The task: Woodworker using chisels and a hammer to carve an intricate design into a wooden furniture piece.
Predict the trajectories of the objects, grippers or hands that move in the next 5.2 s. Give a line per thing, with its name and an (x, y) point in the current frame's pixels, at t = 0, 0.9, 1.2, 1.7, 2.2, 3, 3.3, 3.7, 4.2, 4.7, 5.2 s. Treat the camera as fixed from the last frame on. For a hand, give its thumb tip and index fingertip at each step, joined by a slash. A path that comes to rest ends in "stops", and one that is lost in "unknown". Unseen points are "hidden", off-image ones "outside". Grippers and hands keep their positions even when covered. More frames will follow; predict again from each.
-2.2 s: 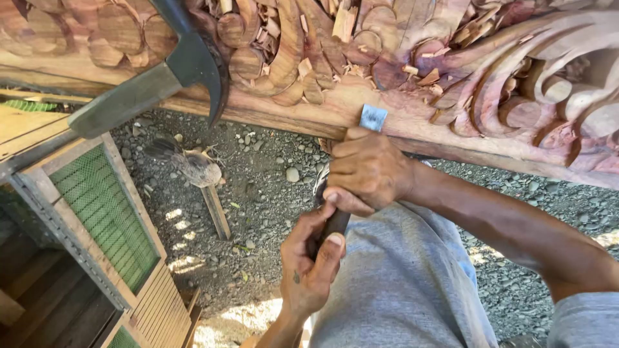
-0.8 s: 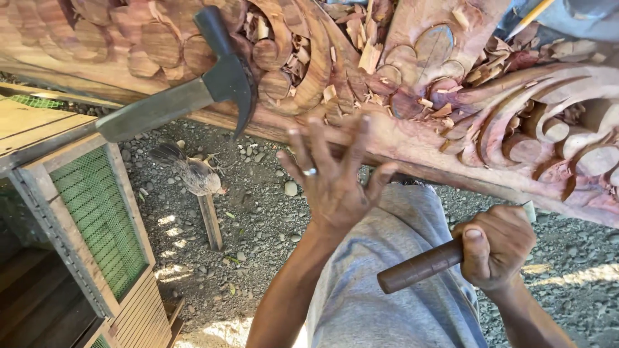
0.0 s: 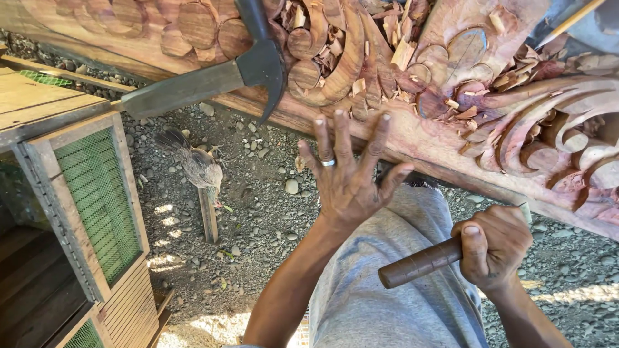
wide flat chisel with dark brown handle: (457, 247) (462, 247) (456, 246) (458, 243) (457, 244) (360, 194) (362, 180) (362, 183) (360, 199) (365, 187) (368, 179)
left hand: (409, 168)/(384, 118) (410, 162)/(383, 112) (426, 162)/(393, 109) (421, 160)/(398, 110) (412, 158)/(390, 107) (347, 238)/(348, 215) (350, 223)/(349, 197) (350, 227)/(349, 204) (345, 241)/(345, 213) (349, 229)/(350, 205) (350, 221)/(349, 198)
right hand: (472, 220)/(458, 238) (480, 221)/(463, 238) (474, 221)/(460, 238) (474, 217)/(460, 234) (471, 218)/(460, 235) (338, 204)/(361, 201) (341, 185)/(361, 188) (342, 189)/(365, 193) (342, 200)/(364, 196) (349, 185)/(370, 187) (347, 185)/(370, 187)

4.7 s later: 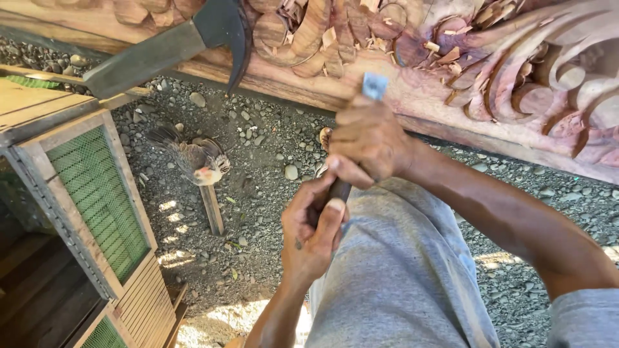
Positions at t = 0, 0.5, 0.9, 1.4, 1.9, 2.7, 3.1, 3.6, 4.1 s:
wide flat chisel with dark brown handle: (350, 155) (352, 146) (350, 154) (367, 156) (470, 216) (464, 209) (387, 176) (383, 183) (386, 169)
left hand: (336, 200)/(337, 177) (337, 192)/(336, 170) (335, 201)/(334, 178) (328, 210)/(339, 183) (396, 150)/(406, 89) (401, 146)/(416, 86) (385, 241)/(377, 196) (377, 235)/(371, 210) (381, 220)/(374, 198)
right hand: (332, 153)/(356, 155) (330, 153)/(355, 155) (331, 163)/(352, 163) (344, 165)/(361, 162) (479, 186)/(474, 207) (466, 182)/(469, 202) (366, 195)/(387, 186) (363, 194)/(388, 186) (368, 175)/(391, 174)

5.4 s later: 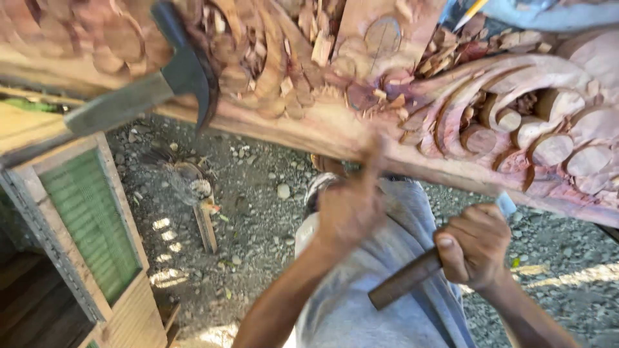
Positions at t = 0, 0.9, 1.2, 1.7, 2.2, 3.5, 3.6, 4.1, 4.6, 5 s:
wide flat chisel with dark brown handle: (442, 253) (427, 240) (432, 240) (437, 247) (466, 278) (525, 207) (513, 203) (478, 223) (550, 199) (522, 200)
small wood chip: hidden hidden hidden hidden hidden (337, 180) (346, 155) hidden hidden hidden
left hand: (367, 185)/(360, 131) (373, 174)/(383, 123) (371, 165)/(392, 116) (364, 149)/(343, 84) (413, 47)/(442, 37) (343, 200)/(358, 174) (342, 170)/(352, 158) (347, 203)/(367, 195) (323, 166)/(345, 146) (335, 157)/(318, 107)
right hand: (442, 230)/(443, 243) (420, 218)/(427, 229) (428, 217)/(431, 228) (435, 216)/(441, 231) (473, 246)/(474, 264) (554, 177)/(525, 201) (548, 177)/(511, 197) (522, 199)/(473, 206) (584, 222)/(509, 201) (539, 205)/(509, 205)

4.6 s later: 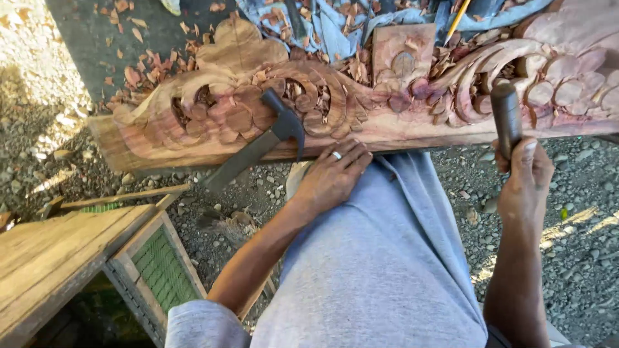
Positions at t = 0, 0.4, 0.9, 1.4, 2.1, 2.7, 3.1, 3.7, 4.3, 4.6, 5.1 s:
wide flat chisel with dark brown handle: (511, 137) (498, 147) (485, 134) (481, 122) outside outside stops
claw hammer: (264, 142) (264, 142) (264, 142) (264, 142) (268, 144) (261, 143) (162, 186) (247, 160) (256, 187) (244, 197) (231, 195)
gouge with worn olive-brown handle: hidden hidden hidden hidden hidden hidden hidden outside outside (363, 42) (338, 44)
left hand: (360, 176)/(370, 158) (366, 168)/(345, 137) (357, 181)/(336, 163) (385, 186)/(389, 169) (271, 152)/(269, 136) (266, 158)/(248, 137) (209, 182)/(196, 167) (271, 152)/(255, 164) (283, 181)/(274, 194) (274, 188)/(259, 208) (266, 200)/(251, 194)
right hand: (534, 141)/(494, 155) (509, 145)/(497, 159) (493, 129)/(486, 146) (492, 120)/(487, 134) outside outside outside outside outside (353, 81)/(351, 75) (332, 87)/(332, 70)

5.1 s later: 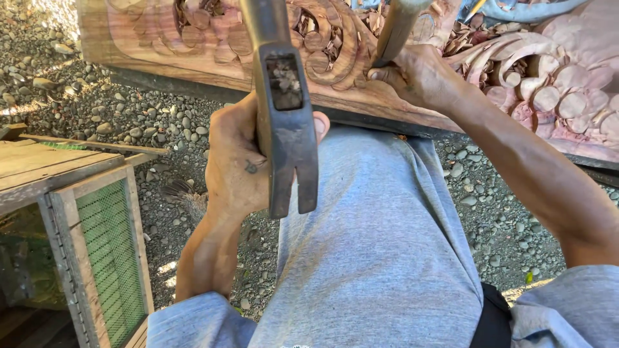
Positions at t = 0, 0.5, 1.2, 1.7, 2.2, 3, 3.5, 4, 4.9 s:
claw hammer: (279, 121) (363, 106) (366, 86) (363, 83) (324, 81) (242, 95) (242, 95) (250, 109) (198, 206)
gouge with worn olive-brown handle: (392, 37) (391, 46) (391, 58) (385, 56) (382, 81) outside hidden hidden hidden
narrow chisel with light brown handle: hidden hidden hidden hidden hidden hidden outside outside (350, 133)
left hand: (323, 125)/(304, 120) (364, 111)/(364, 79) (348, 100)/(348, 65) (350, 96)/(352, 55) (332, 91)/(327, 74) (269, 91)/(252, 90) (267, 90)/(253, 89) (274, 109)/(260, 106) (279, 154)/(259, 150)
right hand: (374, 75)/(377, 61) (383, 119)/(388, 106) (384, 107)/(384, 98) (384, 98)/(379, 90) (387, 106)/(391, 93) outside (614, 9)/outside outside (368, 130)/(347, 134)

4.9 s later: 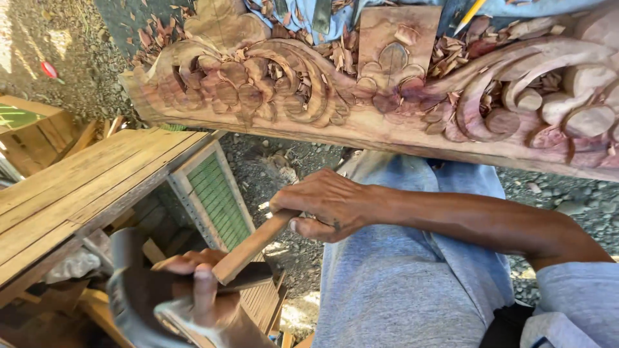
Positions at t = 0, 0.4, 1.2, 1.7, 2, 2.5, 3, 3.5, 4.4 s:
claw hammer: (174, 295) (183, 288) (191, 284) (186, 283) (185, 258) (179, 268) (149, 274) (223, 246) (201, 261)
narrow chisel with light brown handle: (276, 224) (291, 188) (294, 180) (291, 165) (302, 218) (290, 173) (290, 172) (291, 173) (317, 189)
left hand: (210, 264)/(192, 264) (215, 267)/(204, 273) (220, 268)/(201, 264) (261, 233)/(244, 232) (225, 232)/(213, 236) (225, 238)/(197, 239) (221, 247)/(196, 254) (248, 240)/(234, 241) (251, 235)/(233, 235)
right hand: (289, 225)/(282, 212) (287, 208)/(300, 184) (292, 200)/(300, 176) (291, 178)/(296, 157) (301, 236)/(315, 207) (284, 192)/(291, 169) (288, 188)/(293, 166) (294, 183)/(298, 169) (338, 174)/(330, 155)

